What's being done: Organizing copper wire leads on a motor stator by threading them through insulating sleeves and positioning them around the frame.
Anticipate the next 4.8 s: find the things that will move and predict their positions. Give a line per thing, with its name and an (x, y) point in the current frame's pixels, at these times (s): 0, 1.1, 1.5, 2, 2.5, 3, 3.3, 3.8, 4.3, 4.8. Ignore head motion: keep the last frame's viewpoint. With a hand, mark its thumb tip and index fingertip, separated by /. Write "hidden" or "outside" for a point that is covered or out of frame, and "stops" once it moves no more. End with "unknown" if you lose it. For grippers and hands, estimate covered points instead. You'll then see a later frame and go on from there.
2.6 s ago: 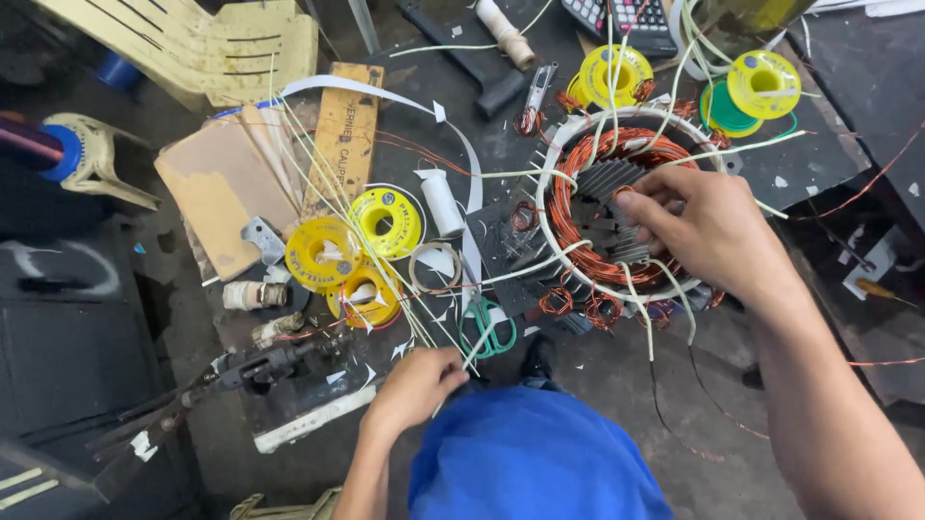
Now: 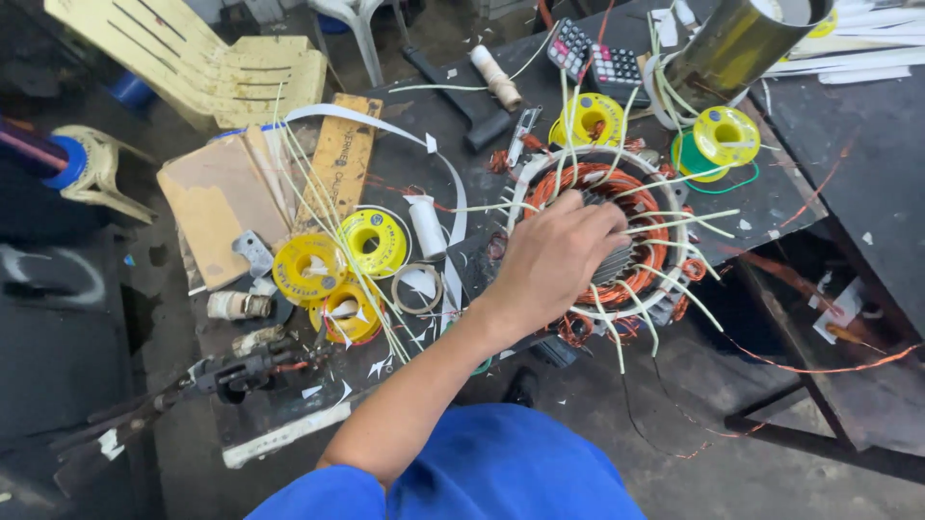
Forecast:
cream insulating sleeve: hidden outside outside outside (890, 432) (661, 405) (627, 423) (620, 454) (709, 439) (730, 396)
long copper wire lead: hidden outside outside (755, 388) (579, 337) (448, 310) (443, 307) (445, 313) (454, 306) (448, 294)
left hand: (624, 238)/(618, 235) (905, 341)/(878, 331) outside outside (797, 425)/(802, 424) (597, 383)/(585, 385) (564, 421)/(547, 412) (562, 443)/(553, 449) (590, 433)/(588, 432) (570, 386)/(566, 390)

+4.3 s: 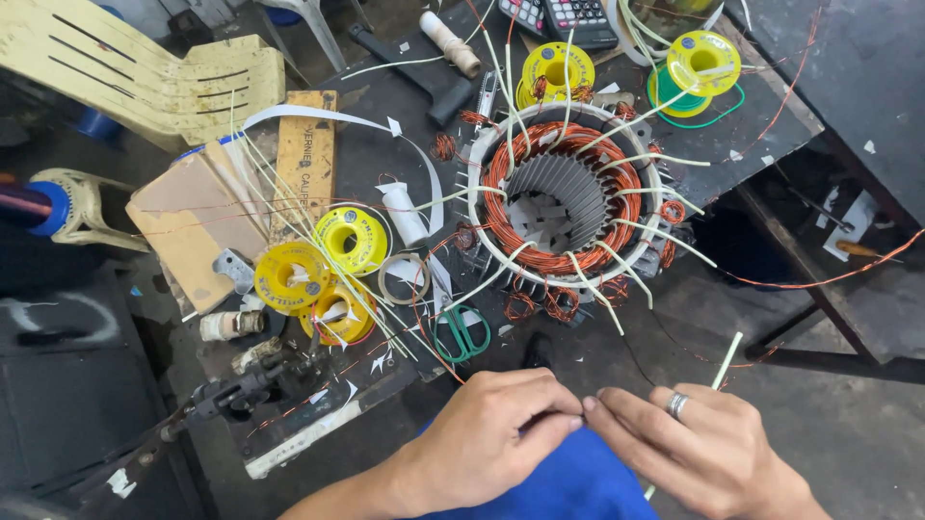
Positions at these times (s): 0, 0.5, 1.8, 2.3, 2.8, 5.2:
cream insulating sleeve: (701, 412) (715, 368) (719, 314) (705, 314) (628, 193) (706, 246)
long copper wire lead: (422, 311) (410, 301) (402, 317) (403, 318) (442, 269) hidden
left hand: (579, 420)/(577, 420) (549, 378)/(545, 383) (547, 382)/(560, 365) (542, 380)/(552, 365) (539, 342)/(561, 338) (564, 205)/(565, 201)
right hand: (614, 427)/(592, 408) (775, 375)/(715, 360) (655, 335)/(632, 332) (636, 339)/(614, 337) (569, 357)/(546, 352) (851, 270)/(808, 281)

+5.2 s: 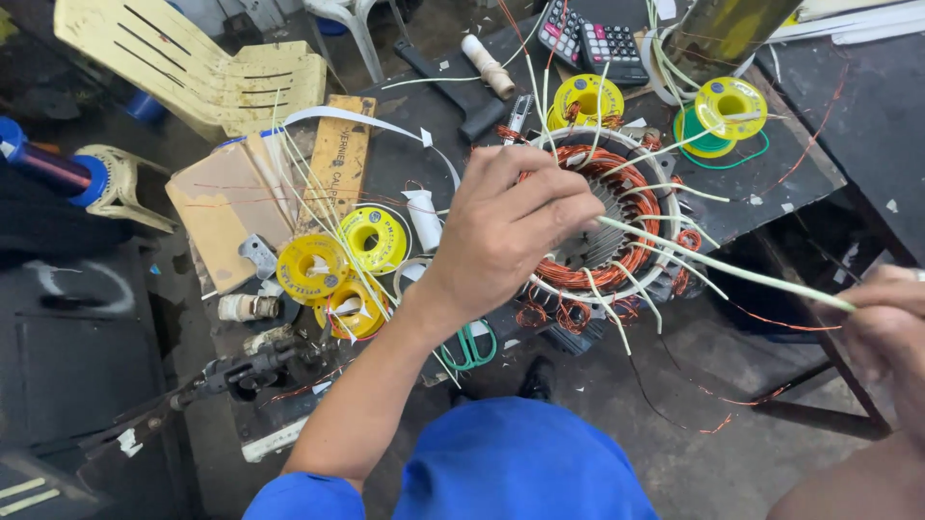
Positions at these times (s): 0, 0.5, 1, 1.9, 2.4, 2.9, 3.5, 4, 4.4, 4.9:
motor stator with copper windings: (590, 214) (590, 214) (590, 214) (590, 214) (590, 214) (590, 214) (590, 214) (590, 214) (586, 216) (596, 254)
cream insulating sleeve: (723, 266) (625, 242) (553, 243) (471, 243) (476, 243) (471, 230) (511, 242) (505, 227) stops
long copper wire lead: hidden hidden hidden hidden (246, 310) (288, 294) (282, 279) (347, 291) stops
left hand: (592, 208)/(593, 205) (611, 262)/(615, 228) (585, 237)/(567, 211) (400, 249)/(425, 261) (320, 270)/(384, 265) (371, 276)/(372, 235) (430, 226)/(470, 230) (492, 338)/(479, 316) (622, 328)/(610, 294) (598, 319)/(573, 305)

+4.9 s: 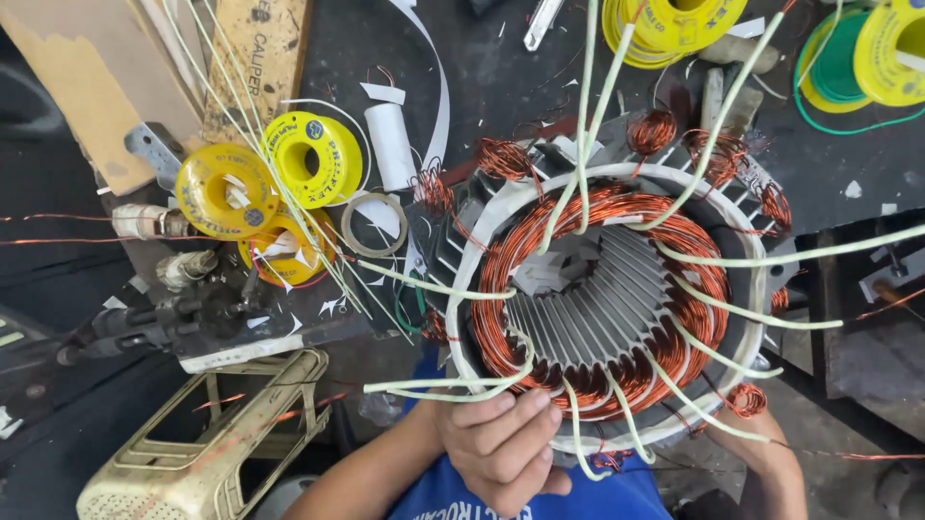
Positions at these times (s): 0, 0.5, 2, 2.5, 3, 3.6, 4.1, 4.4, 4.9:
motor stator with copper windings: (604, 303) (608, 303) (563, 316) (556, 338) (560, 283) (542, 281) (551, 275) (545, 274) (557, 272)
cream-sleeved copper lead: hidden hidden (611, 362) (644, 362) (702, 392) (772, 394) (745, 411) (754, 411) (734, 400)
left hand: (566, 495)/(540, 458) (561, 500)/(541, 455) (399, 342)/(436, 301) (413, 423)/(439, 421) (470, 438)/(504, 433) (439, 444)/(463, 423) (451, 460)/(468, 412) (460, 462)/(469, 415) (523, 406)/(610, 344)
right hand: (699, 396)/(695, 396) (736, 403)/(716, 359) (611, 461)/(602, 431) (623, 483)/(641, 428) outside (880, 473)/(823, 475) (826, 478)/(839, 485) (880, 519)/(860, 479) (867, 491)/(843, 453)

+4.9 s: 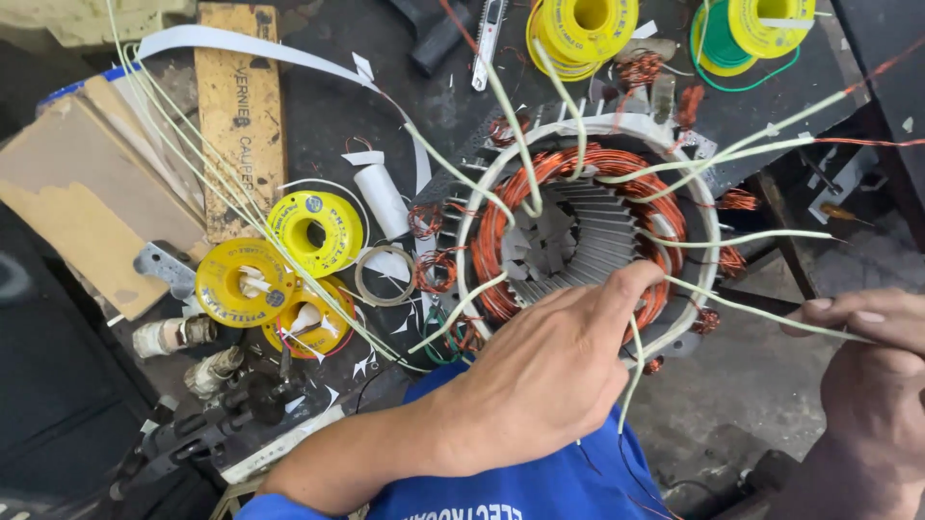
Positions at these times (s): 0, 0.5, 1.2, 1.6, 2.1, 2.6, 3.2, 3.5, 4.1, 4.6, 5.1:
cream-sleeved copper lead: (759, 312) (731, 309) (737, 297) (747, 292) (743, 294) (741, 300) (742, 282) (736, 257) (762, 266) (757, 280) (654, 281)
cream-sleeved copper lead: (715, 159) (715, 159) (715, 159) (721, 177) (775, 120) (775, 149) (648, 170) (658, 180) (684, 207) (707, 230) (573, 230)
left hand: (602, 356)/(656, 274) (609, 325)/(657, 267) (723, 166)/(831, 137) (751, 174)/(853, 182) (728, 92)/(810, 61) (818, 134)/(854, 144) (733, 113)/(726, 124) (871, 178)/(852, 165) (865, 90)/(848, 88) (911, 208)/(897, 200) (469, 268)/(528, 262)
right hand: (891, 342)/(860, 321) (854, 357)/(827, 333) (852, 315)/(824, 295) (861, 301)/(827, 284) (859, 308)/(828, 289) (853, 321)/(827, 299) (837, 253)/(838, 237) (831, 203)/(842, 160) (903, 208)/(825, 150) (883, 92)/outside (723, 337)/(716, 316)

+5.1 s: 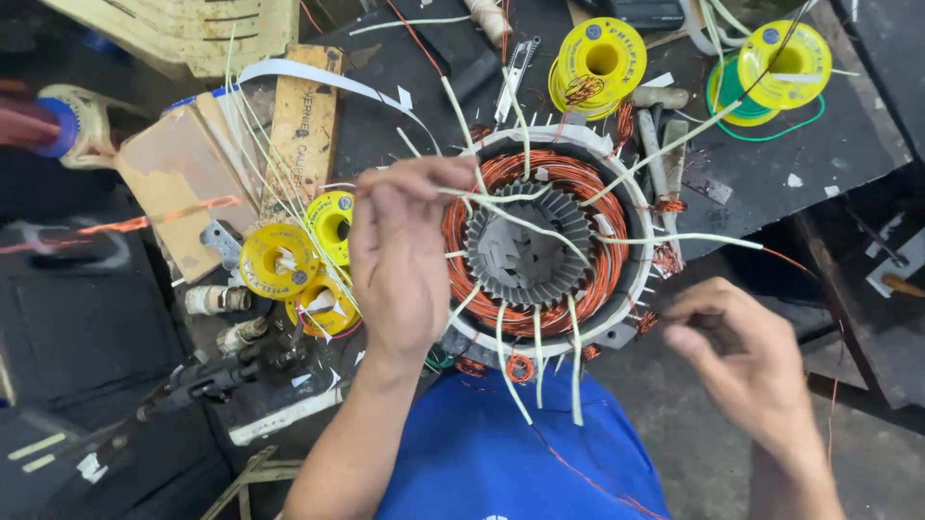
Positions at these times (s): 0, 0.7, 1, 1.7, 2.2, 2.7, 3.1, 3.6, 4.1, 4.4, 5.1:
cream-sleeved copper lead: (535, 227) (536, 212) (537, 206) (538, 203) (535, 206) (501, 208) (455, 204) (475, 203) (527, 218) (538, 225) (523, 219)
cream-sleeved copper lead: (499, 198) (529, 176) (529, 171) (531, 166) (529, 169) (489, 166) (449, 167) (467, 163) (522, 172) (533, 177) (520, 176)
small coiled copper wire bundle: (646, 321) (646, 321) (640, 320) (648, 333) (654, 352) (681, 339) (711, 323) (687, 361) (646, 355) (664, 364) (672, 357)
left hand: (385, 193)/(432, 197) (395, 138)/(434, 148) (401, 123)/(436, 138) (401, 118)/(438, 133) (398, 121)/(434, 135) (384, 128)/(417, 158) (368, 144)/(403, 178) (375, 133)/(410, 167) (395, 115)/(423, 152) stops
right hand: (664, 335)/(665, 319) (654, 346)/(665, 330) (637, 337)/(663, 319) (656, 314)/(668, 317) (653, 352)/(668, 336) (662, 333)/(690, 329) (696, 312)/(705, 311) (666, 371)/(678, 373) (654, 376)/(643, 362) (685, 373)/(699, 395) (676, 376)/(674, 359)

